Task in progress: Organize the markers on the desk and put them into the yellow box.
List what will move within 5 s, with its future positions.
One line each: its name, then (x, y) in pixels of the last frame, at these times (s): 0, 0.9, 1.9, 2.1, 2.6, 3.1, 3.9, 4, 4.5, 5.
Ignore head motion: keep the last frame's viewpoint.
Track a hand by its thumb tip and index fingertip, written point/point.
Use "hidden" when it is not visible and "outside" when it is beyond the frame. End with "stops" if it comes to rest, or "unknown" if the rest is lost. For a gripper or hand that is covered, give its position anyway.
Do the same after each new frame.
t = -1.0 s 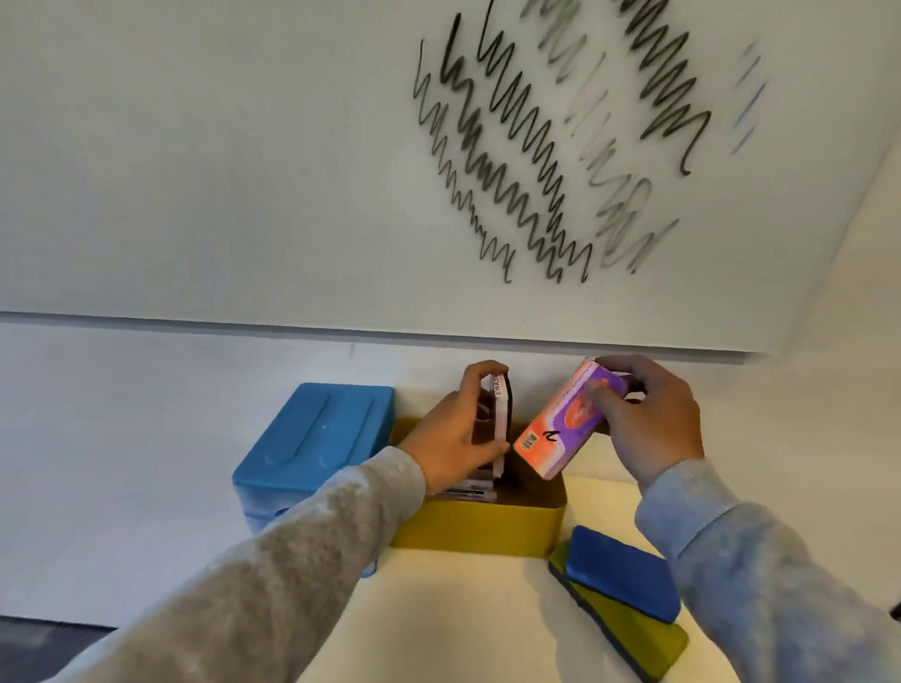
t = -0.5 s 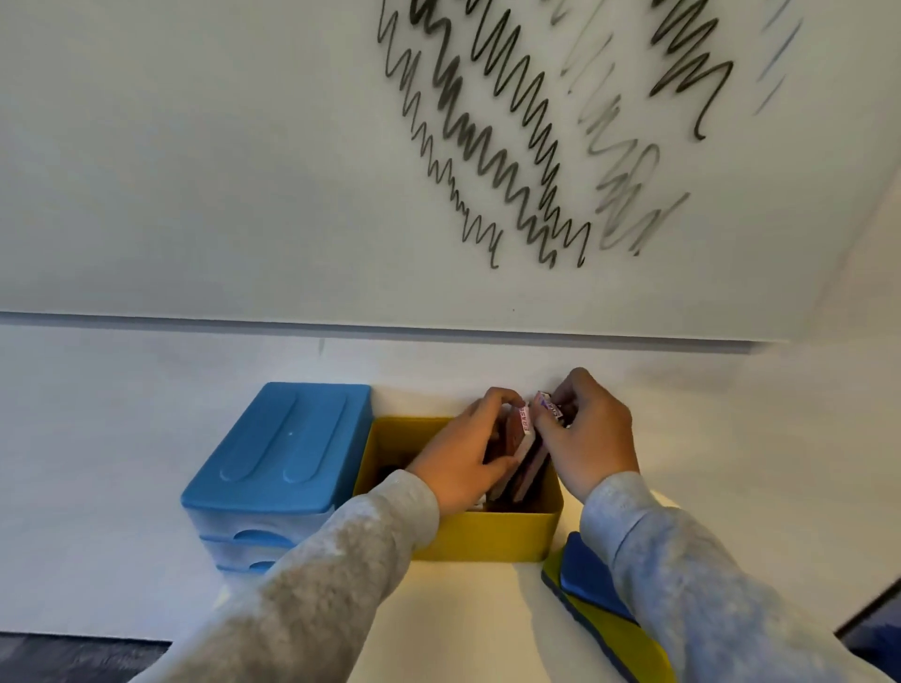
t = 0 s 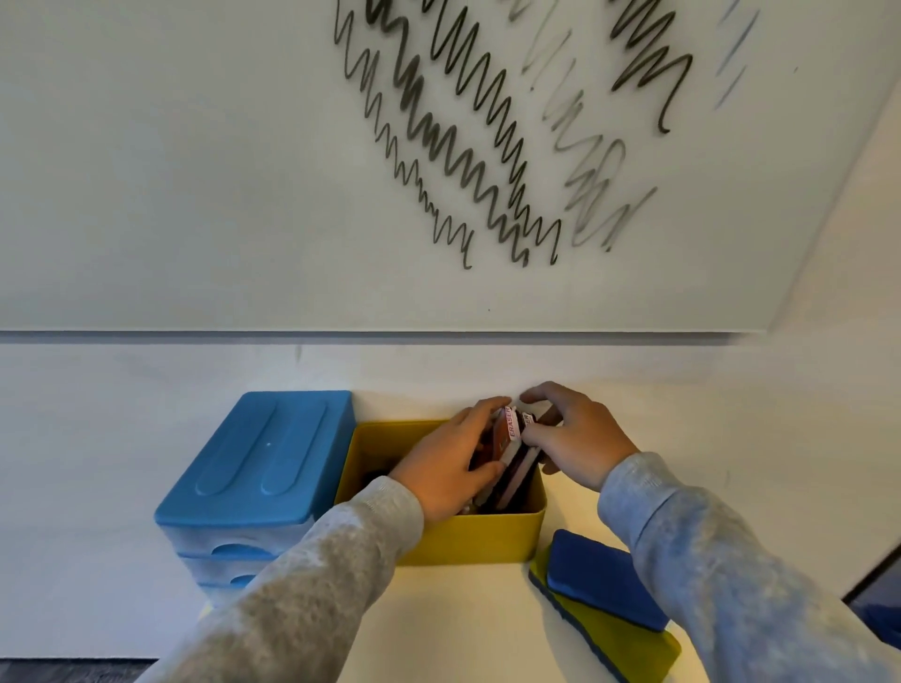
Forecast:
eraser in pink printed sleeve: (522, 458) (518, 453) (516, 450) (516, 451) (518, 451) (529, 433) stops
blue whiteboard eraser: (604, 579) (604, 579) (604, 579) (604, 579) (604, 579) (583, 569) (650, 531) (639, 527) (547, 515) (466, 433)
yellow-green whiteboard eraser: (608, 629) (608, 629) (608, 629) (608, 629) (608, 629) (608, 629) (608, 629) (608, 629) (610, 621) (599, 449)
left hand: (503, 461)/(512, 394) (498, 455)/(509, 395) (496, 460)/(507, 396) (496, 461)/(507, 396) (499, 461)/(506, 396) (562, 513)/(570, 488) (684, 546)/(628, 446) (676, 558)/(623, 458) (579, 510)/(553, 448) (473, 417)/(478, 384)
right hand: (525, 431)/(518, 402) (527, 442)/(514, 399) (515, 440)/(513, 407) (515, 440)/(511, 407) (516, 447)/(514, 401) (571, 606)/(571, 541) (619, 464)/(644, 470) (611, 449)/(628, 475) (562, 606)/(590, 533) (595, 401)/(620, 397)

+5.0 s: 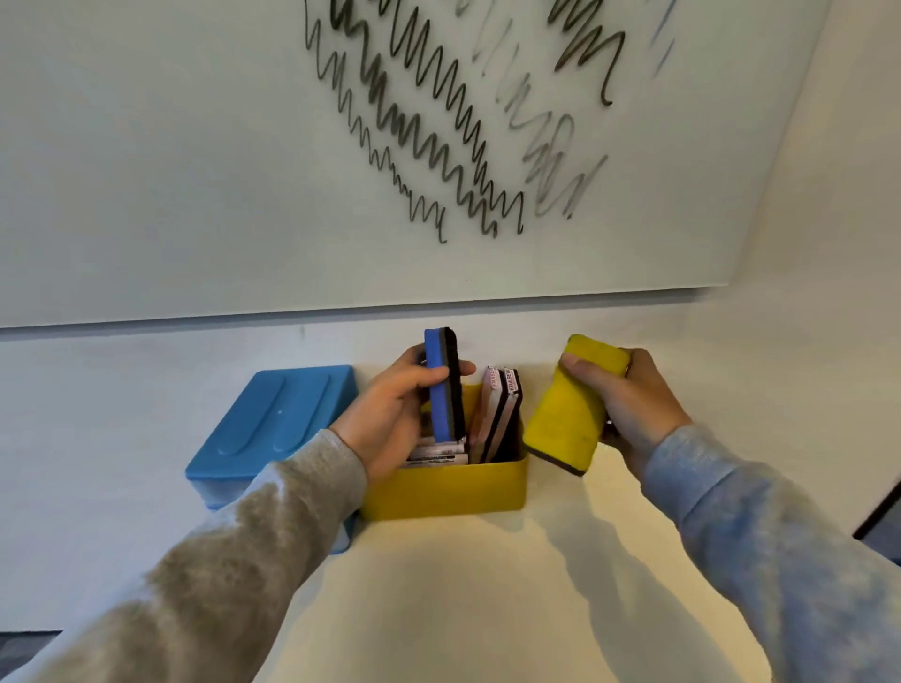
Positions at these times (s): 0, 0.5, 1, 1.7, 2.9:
blue whiteboard eraser: (443, 384) (479, 413) (493, 428) stops
yellow-green whiteboard eraser: (576, 403) (521, 402) (513, 433) stops
left hand: (453, 374)/(460, 347) (491, 429)/(483, 373) (497, 450)/(487, 401) (498, 451)/(488, 401) (485, 440)/(476, 392)
right hand: (565, 356)/(593, 354) (510, 379)/(538, 356) (502, 394)/(521, 394) (505, 405)/(520, 398) (507, 397)/(511, 389)

